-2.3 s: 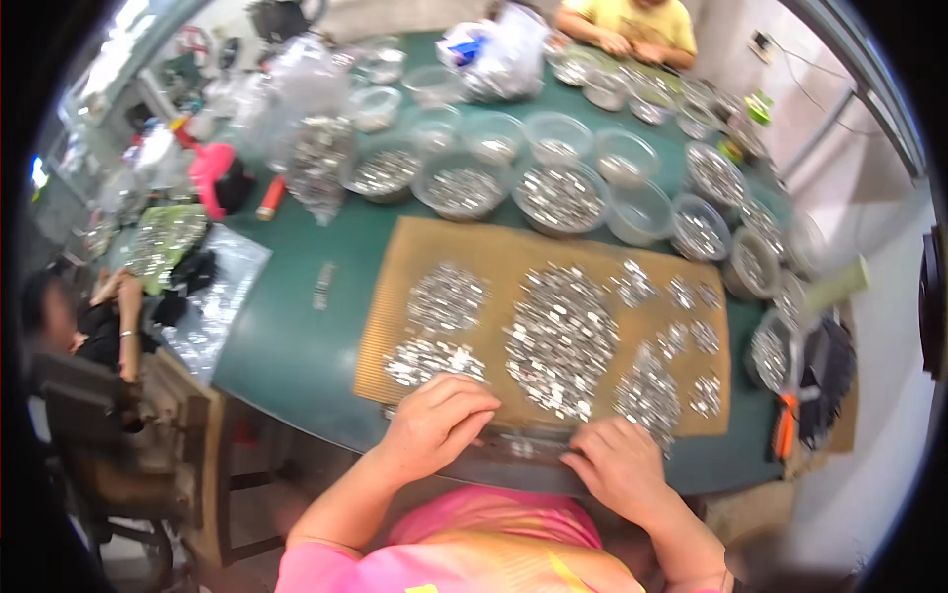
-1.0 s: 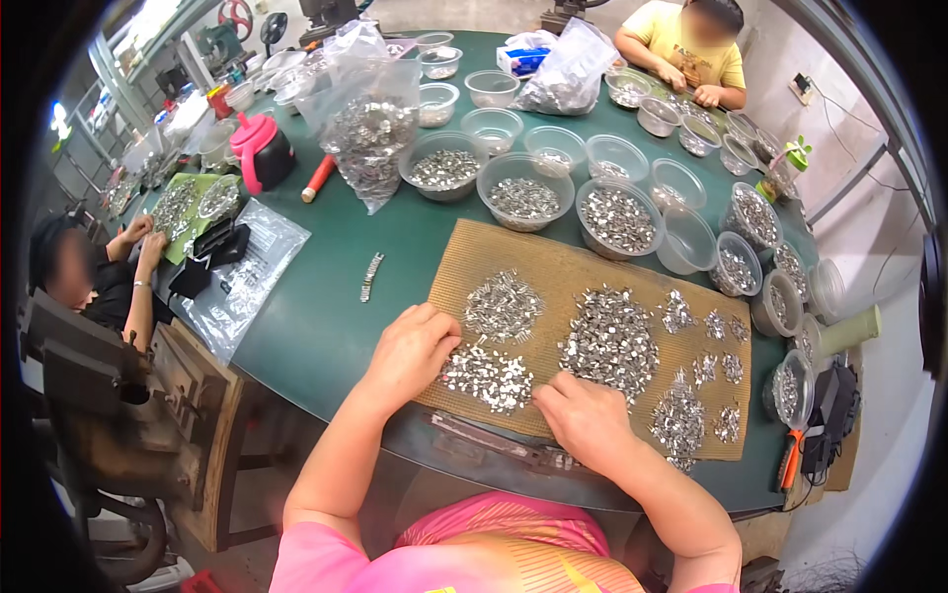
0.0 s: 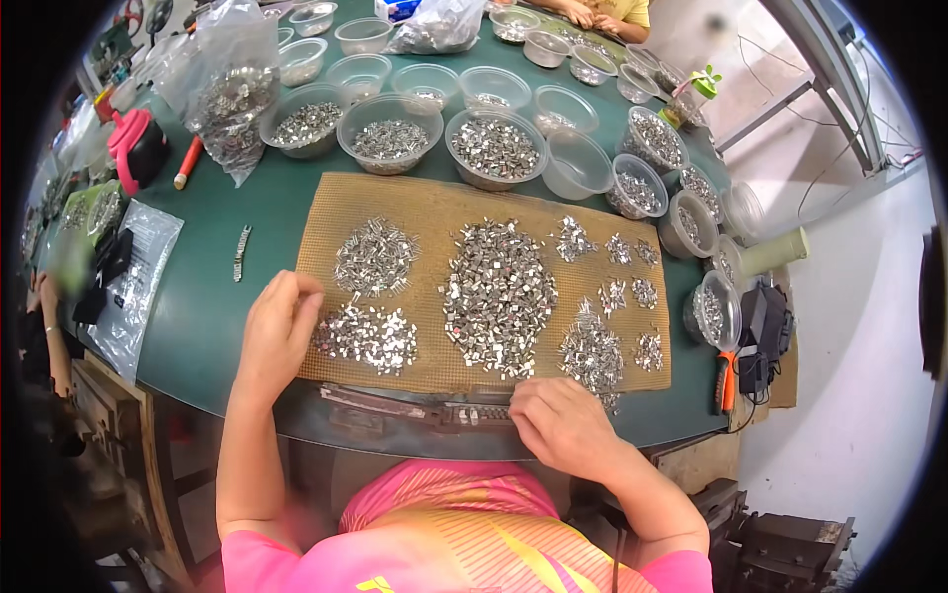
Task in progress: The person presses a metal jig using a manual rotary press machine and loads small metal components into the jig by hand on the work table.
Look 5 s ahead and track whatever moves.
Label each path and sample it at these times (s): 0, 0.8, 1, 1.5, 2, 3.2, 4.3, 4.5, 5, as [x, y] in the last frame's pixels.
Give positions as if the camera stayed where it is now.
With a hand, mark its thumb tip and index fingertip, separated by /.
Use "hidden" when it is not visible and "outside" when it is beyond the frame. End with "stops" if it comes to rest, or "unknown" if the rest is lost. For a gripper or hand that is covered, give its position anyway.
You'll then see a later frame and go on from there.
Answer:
left hand: [317, 299]/[313, 297] [495, 425]/[499, 415] [493, 425]/[498, 415] [399, 374]/[401, 363] [393, 373]/[396, 363] [409, 335]/[409, 331] [483, 424]/[486, 415] [483, 422]/[486, 413] [488, 422]/[493, 405]
right hand: [519, 416]/[518, 408] [516, 421]/[517, 413] [517, 423]/[519, 413] [504, 418]/[511, 411] [431, 364]/[432, 357] [441, 365]/[446, 359] [504, 422]/[503, 412] [520, 413]/[520, 402] [529, 376]/[532, 366]

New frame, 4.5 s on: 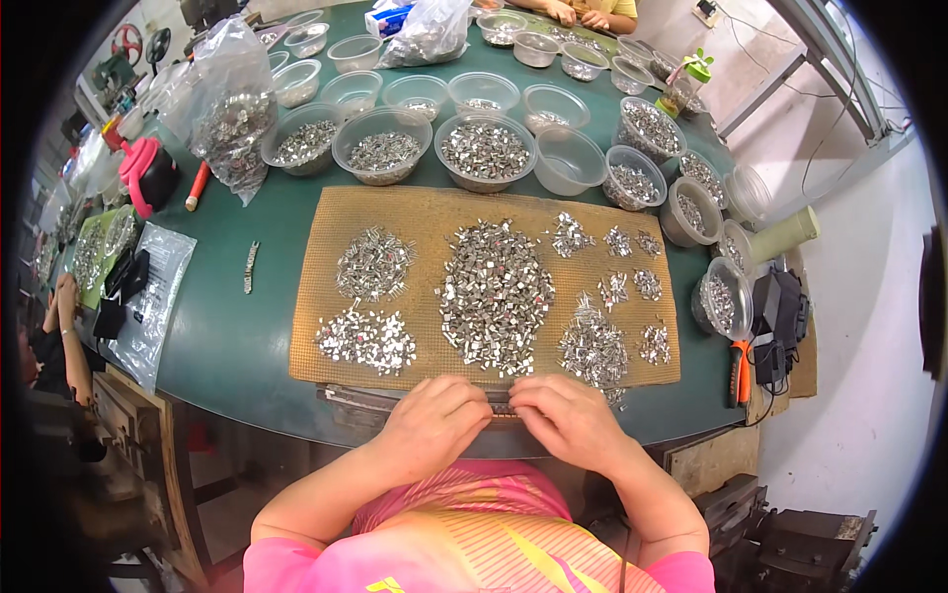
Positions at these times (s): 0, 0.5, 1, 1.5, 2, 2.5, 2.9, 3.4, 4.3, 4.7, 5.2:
left hand: [483, 421]/[485, 412] [488, 421]/[491, 404] [491, 384]/[513, 364] [514, 390]/[520, 375] [521, 384]/[516, 374] [495, 376]/[489, 362] [482, 388]/[481, 378] [487, 399]/[484, 389] [513, 380]/[518, 368] [519, 367]/[522, 359] [523, 359]/[521, 350]
right hand: [520, 412]/[518, 400] [529, 374]/[532, 364] [545, 375]/[545, 364] [544, 384]/[547, 376] [547, 415]/[545, 407] [533, 379]/[538, 370] [540, 382]/[547, 376] [539, 411]/[544, 401] [532, 381]/[538, 374] [537, 403]/[540, 395] [531, 397]/[533, 390]

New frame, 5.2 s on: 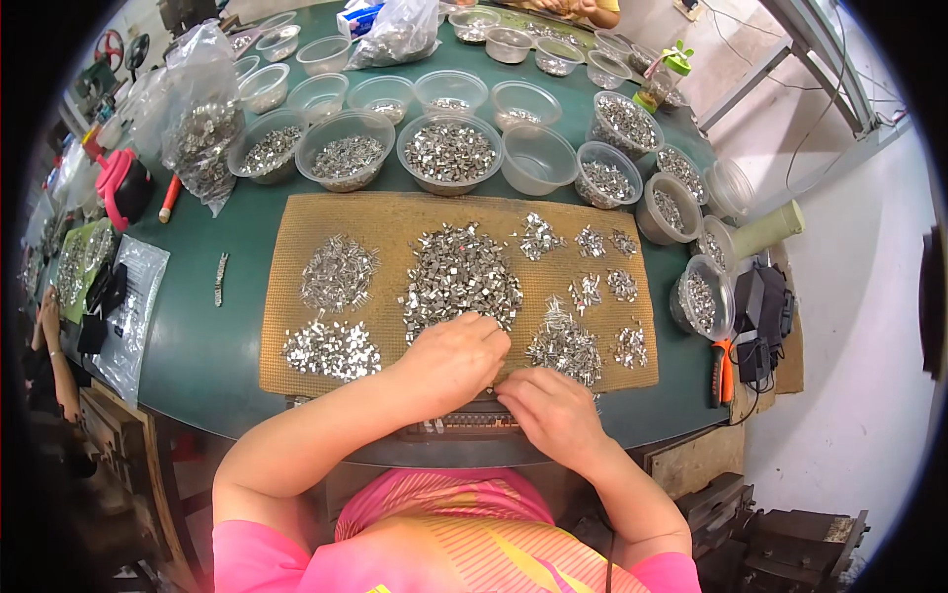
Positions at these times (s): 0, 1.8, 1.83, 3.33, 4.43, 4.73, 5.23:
left hand: [492, 365]/[490, 356] [467, 389]/[472, 377] [467, 387]/[472, 377] [449, 420]/[448, 410] [462, 430]/[468, 418] [454, 449]/[473, 432] [455, 436]/[458, 424]
right hand: [501, 404]/[503, 397] [490, 425]/[489, 414] [490, 424]/[488, 413] [495, 431]/[492, 417] [491, 420]/[493, 409] [501, 397]/[502, 388] [492, 385]/[501, 380]

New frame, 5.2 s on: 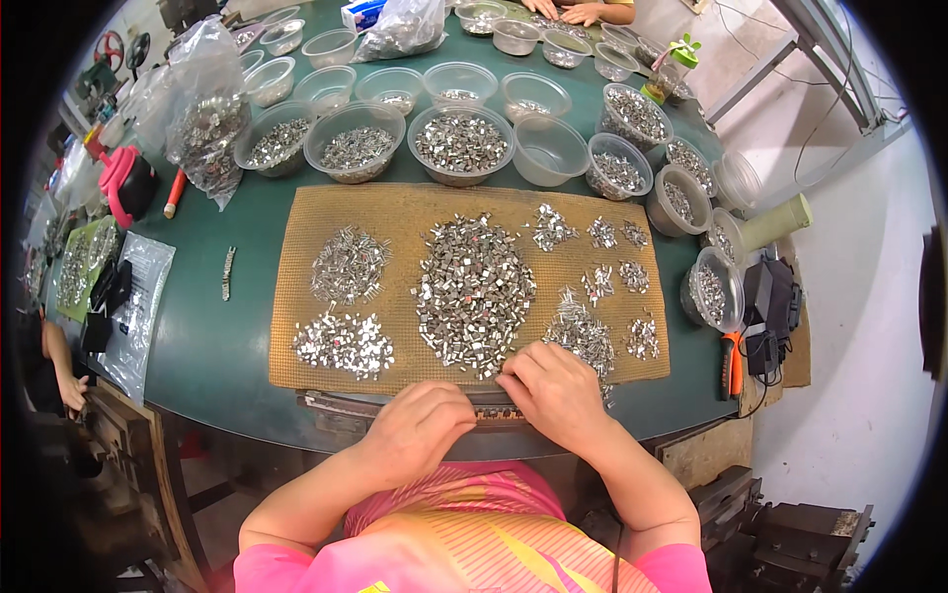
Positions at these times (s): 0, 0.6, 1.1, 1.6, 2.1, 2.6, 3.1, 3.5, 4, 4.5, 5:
long flat metal cover strip: [351, 405] [351, 405] [351, 405] [351, 405] [351, 405] [351, 405] [351, 405] [351, 405] [351, 405] [351, 405] [382, 406]
left hand: [468, 430]/[471, 417] [450, 414]/[453, 403] [453, 413]/[450, 400] [456, 416]/[452, 404] [470, 420]/[470, 411] [448, 411]/[451, 400] [457, 412]/[458, 402] [452, 413]/[454, 400] [451, 413]/[454, 402] [455, 412]/[454, 402] [376, 410]/[371, 395]
right hand: [504, 378]/[514, 372] [507, 380]/[514, 374] [495, 420]/[496, 407] [488, 388]/[485, 374] [489, 398]/[490, 388] [494, 405]/[491, 396] [505, 376]/[515, 367] [502, 394]/[506, 385] [487, 417]/[484, 406] [528, 415]/[519, 404] [530, 417]/[531, 399]

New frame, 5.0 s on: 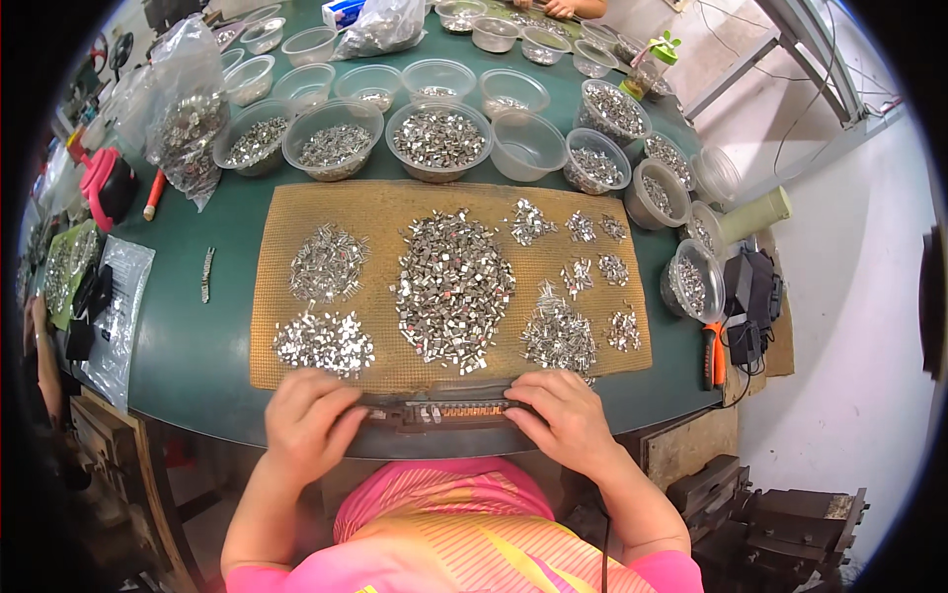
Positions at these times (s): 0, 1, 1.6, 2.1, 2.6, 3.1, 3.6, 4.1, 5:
slotted metal jig bar: [459, 411] [515, 411] [483, 419] [484, 422] [475, 422] [474, 423] [465, 422] [472, 427] [463, 423]
long flat metal cover strip: [364, 406] [459, 407] [481, 422] hidden hidden hidden hidden hidden hidden
left hand: [359, 410]/[353, 394] [500, 444]/[509, 415] [432, 430]/[432, 397] [435, 440]/[435, 412] [437, 438]/[431, 404] [438, 437]/[433, 409] [414, 422]/[411, 397] [350, 307]/[352, 293] [337, 293]/[329, 284]
right hand: [514, 412]/[514, 394] [546, 420]/[544, 397] [536, 429]/[541, 414] [522, 453]/[520, 403] [540, 261]/[542, 252] [533, 259]/[540, 255] [533, 260]/[537, 257] [546, 264]/[549, 262] [520, 423]/[520, 415]

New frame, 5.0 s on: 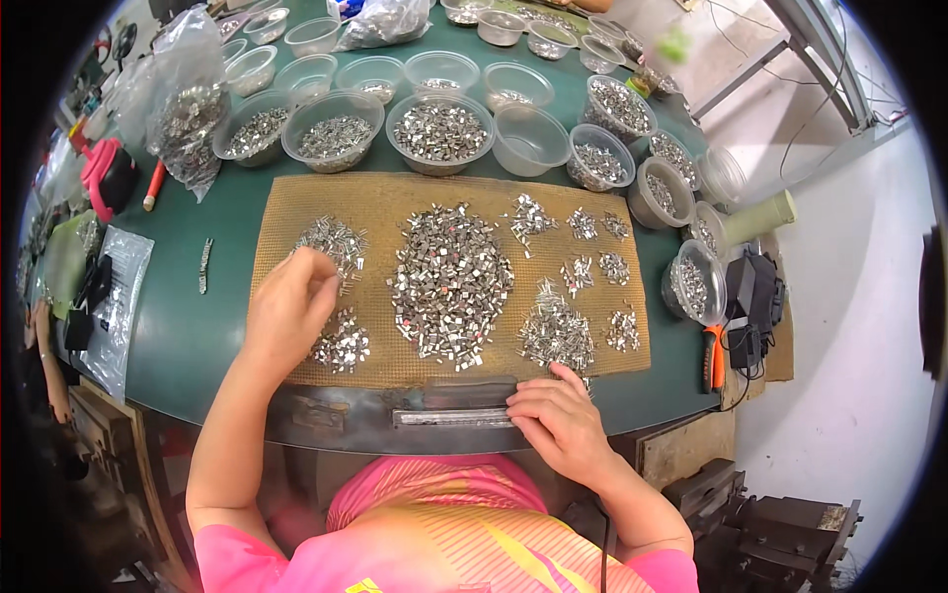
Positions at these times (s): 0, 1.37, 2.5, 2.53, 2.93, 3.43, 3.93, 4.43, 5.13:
slotted metal jig bar: [456, 418] [455, 415] [471, 418] [471, 418] [470, 419] [469, 418] [478, 416] [463, 421] [463, 421]
left hand: [333, 284]/[325, 275] [394, 388]/[395, 378] [434, 437]/[441, 419] [434, 437]/[441, 418] [435, 436]/[442, 415] [435, 437]/[442, 414] [430, 433]/[439, 416] [421, 426]/[428, 401] [346, 277]/[344, 273]
right hand: [515, 419]/[514, 412] [584, 403]/[592, 394] [528, 420]/[529, 413] [524, 421]/[525, 413] [511, 419]/[509, 412] [510, 425]/[505, 415] [596, 396]/[599, 386] stops

